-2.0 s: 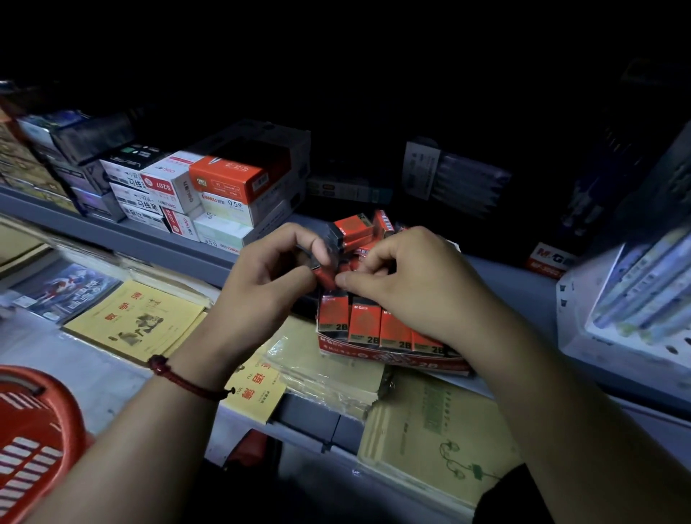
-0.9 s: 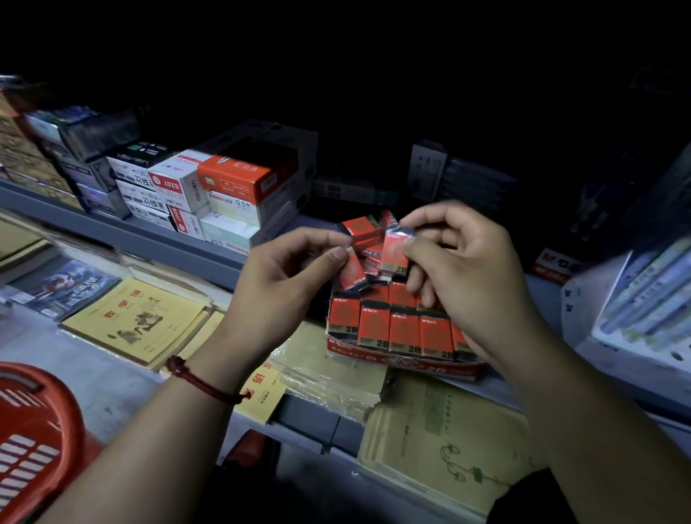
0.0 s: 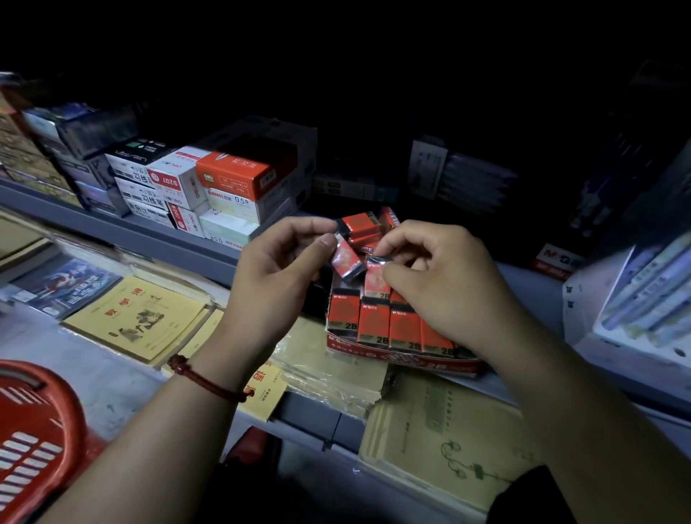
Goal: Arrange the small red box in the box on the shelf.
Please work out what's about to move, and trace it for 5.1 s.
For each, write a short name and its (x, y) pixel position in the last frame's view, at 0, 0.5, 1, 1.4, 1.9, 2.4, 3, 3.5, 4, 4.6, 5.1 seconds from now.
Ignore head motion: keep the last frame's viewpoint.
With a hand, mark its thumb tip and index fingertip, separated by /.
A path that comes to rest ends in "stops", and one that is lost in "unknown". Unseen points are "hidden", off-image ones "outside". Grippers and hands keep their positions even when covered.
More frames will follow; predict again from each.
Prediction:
small red 2B eraser box: (345, 257) (332, 238) (372, 254) (368, 257) (360, 264) (354, 279) (355, 284) (354, 286) (356, 290) stops
left hand: (326, 241)/(335, 230) (312, 242)/(315, 232) (366, 264)/(350, 260) (360, 262)/(364, 227) (333, 251)/(342, 236) (340, 264)/(356, 259) (344, 265)/(353, 269) (341, 261)/(353, 269) (345, 262)/(349, 276) (338, 266)/(371, 260) (342, 265)/(353, 277)
right hand: (387, 265)/(376, 259) (390, 261)/(374, 263) (390, 237)/(375, 231) (382, 248)/(376, 231) (375, 256)/(374, 247) (358, 273)/(359, 273) (368, 270)/(355, 277) (373, 269)/(370, 282) (376, 267)/(365, 285) (389, 261)/(366, 270) (392, 263)/(368, 278)

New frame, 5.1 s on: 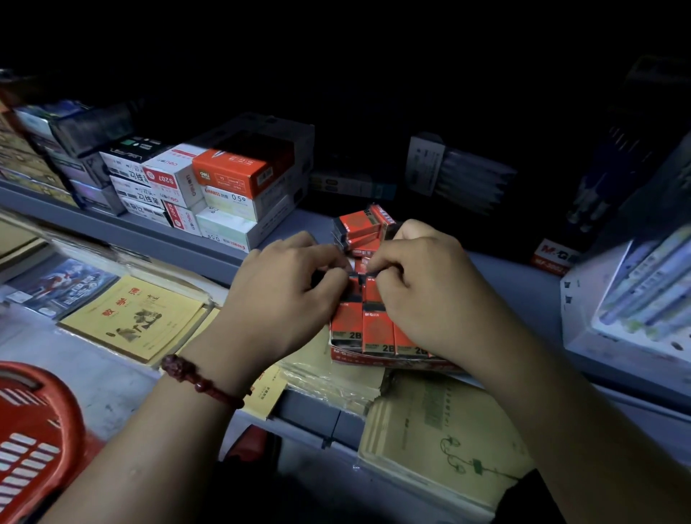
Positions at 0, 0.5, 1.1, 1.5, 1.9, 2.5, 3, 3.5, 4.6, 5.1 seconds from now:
small red 2B eraser box: (357, 224) (357, 224) (357, 224) (357, 224) (357, 224) (351, 213) (345, 204) (313, 229) (318, 216) (348, 236)
left hand: (340, 261)/(351, 274) (361, 264)/(354, 276) (364, 267)/(360, 273) (351, 274)/(357, 273) (304, 230)/(317, 218) (347, 207)/(339, 197) (338, 213)/(329, 209) (311, 232)/(307, 213) (323, 225)/(326, 213) (338, 252)/(340, 244)
right hand: (390, 260)/(366, 275) (385, 260)/(361, 270) (387, 262)/(365, 276) (389, 261)/(366, 274) (396, 257)/(373, 267) (392, 258)/(375, 273) (390, 257)/(372, 271) (381, 198)/(371, 193) (353, 207)/(369, 186) (393, 268)/(395, 269)

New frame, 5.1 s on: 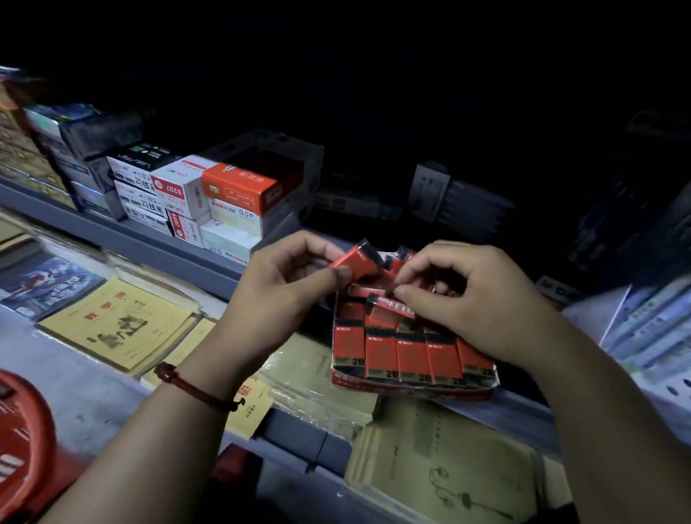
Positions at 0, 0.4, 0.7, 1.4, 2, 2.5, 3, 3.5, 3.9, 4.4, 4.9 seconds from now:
small red 2B eraser box: (357, 263) (342, 256) (355, 263) (381, 285) (352, 304) (351, 310) (357, 312) (364, 301) stops
small red 2B eraser box: (393, 308) (390, 306) (401, 303) hidden hidden hidden hidden (415, 294) (422, 287) stops
left hand: (344, 276)/(347, 268) (328, 264)/(344, 257) (350, 273)/(350, 240) (361, 274)/(370, 261) (351, 295)/(351, 285) (342, 296)/(346, 298) (360, 301)/(359, 295) (371, 400)/(369, 281) (358, 378)/(367, 312) (362, 379)/(373, 310) (368, 378)/(372, 316)
right hand: (398, 296)/(401, 297) (395, 299)/(395, 295) (404, 286)/(401, 287) (399, 263)/(398, 265) (374, 291)/(372, 283) (381, 266)/(378, 267) (397, 263)/(389, 265) (418, 260)/(409, 265) (434, 248)/(425, 249) (453, 281)/(452, 294) (459, 292)/(457, 308)

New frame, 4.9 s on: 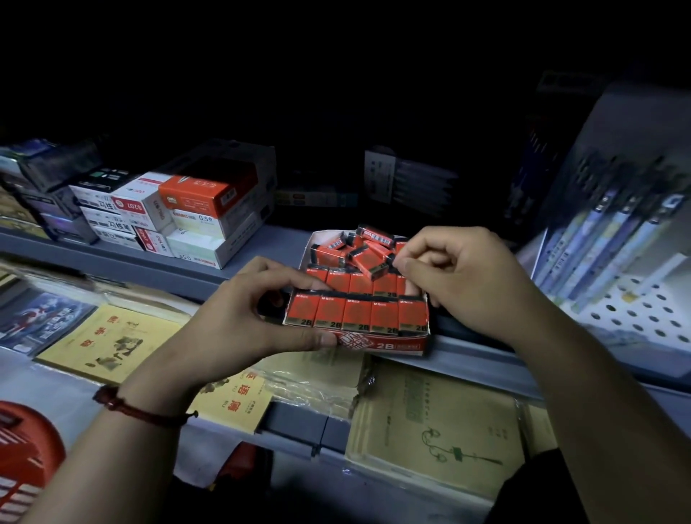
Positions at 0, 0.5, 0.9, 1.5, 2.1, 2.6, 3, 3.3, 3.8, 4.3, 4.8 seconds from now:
small red 2B eraser box: hidden hidden hidden hidden (328, 236) (328, 233) (325, 250) (313, 265) (305, 264) stops
small red 2B eraser box: hidden hidden hidden hidden hidden hidden (376, 231) (378, 252) (341, 254) (338, 244) (355, 227)
left hand: (327, 345)/(327, 292) (312, 261)/(313, 266) (326, 256)/(328, 245) (329, 255)/(334, 243) (358, 261)/(343, 242) (331, 234)/(333, 230) (323, 250)/(329, 243) (311, 244)/(297, 261) (311, 246)/(306, 260) (299, 219)/(302, 258) (325, 239)/(325, 232)
right hand: (402, 260)/(400, 274) (389, 247)/(382, 253) (355, 263)/(363, 255) (372, 248)/(369, 220) (374, 250)/(376, 236) (386, 237)/(369, 230) (381, 240)/(372, 216) (383, 243)/(388, 254) (345, 242)/(339, 239) (334, 242)/(341, 238) (352, 211)/(350, 218)

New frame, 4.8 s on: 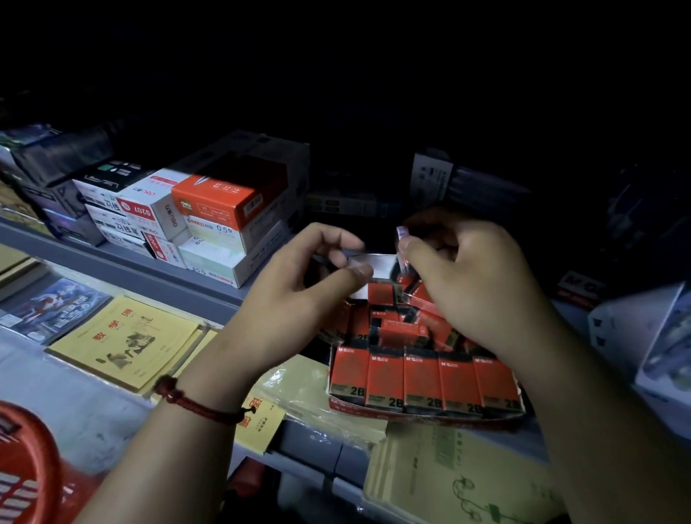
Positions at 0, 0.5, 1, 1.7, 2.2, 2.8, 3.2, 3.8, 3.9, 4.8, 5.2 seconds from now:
small red 2B eraser box: (380, 294) (382, 293) (383, 291) (384, 287) (370, 284) (377, 288) (376, 288) (377, 280) (371, 279) (361, 294) (359, 289)
left hand: (367, 266)/(366, 255) (369, 273)/(375, 278) (378, 282)/(374, 280) (381, 282)/(391, 266) (354, 271)/(352, 269) (387, 282)/(391, 261) (381, 285)/(389, 278) (376, 272)/(371, 259) (374, 269)/(369, 256) (353, 276)/(380, 287) (384, 252)/(385, 235)
right hand: (402, 232)/(398, 240) (400, 237)/(395, 239) (399, 235)/(396, 238) (401, 237)/(395, 242) (400, 240)/(397, 252) (400, 243)/(398, 256) (401, 241)/(397, 255) (402, 243)/(399, 255) (401, 242)/(400, 255) (399, 244)/(398, 242) (381, 267)/(389, 233)

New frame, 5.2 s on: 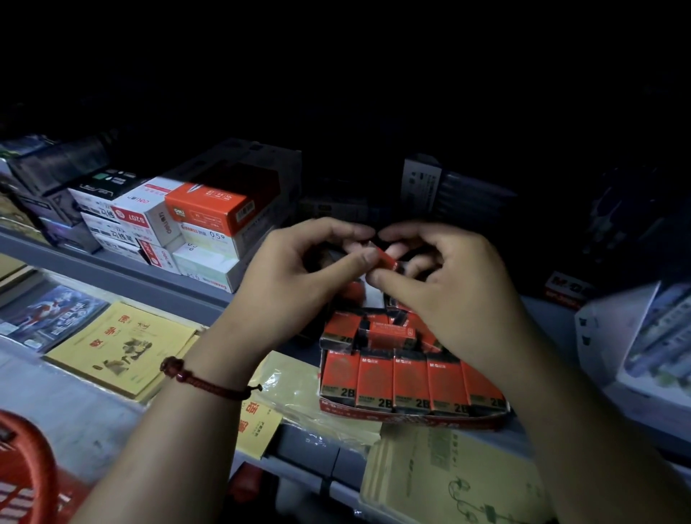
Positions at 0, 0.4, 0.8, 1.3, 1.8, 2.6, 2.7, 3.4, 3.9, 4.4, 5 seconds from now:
small red 2B eraser box: (383, 258) (370, 258) (378, 268) (349, 284) stops
small red 2B eraser box: hidden hidden hidden hidden hidden (390, 291) (389, 293) (386, 275) (379, 267) (379, 273) (365, 266)
left hand: (372, 255)/(374, 239) (354, 257)/(351, 240) (363, 292)/(375, 252) (336, 280)/(341, 271) (355, 288)/(350, 262) (370, 289)/(376, 263) (372, 291)/(376, 258) (377, 281)/(378, 257) (369, 269)/(371, 242) (338, 264)/(351, 243) (358, 262)/(360, 246)
right hand: (370, 270)/(378, 237) (381, 258)/(376, 245) (388, 256)/(393, 247) (355, 262)/(348, 263) (375, 266)/(356, 265) (389, 303)/(370, 285) (385, 305)/(362, 290) (378, 302)/(384, 259) (381, 257)/(383, 244) (383, 271)/(395, 266) (399, 269)/(382, 257)

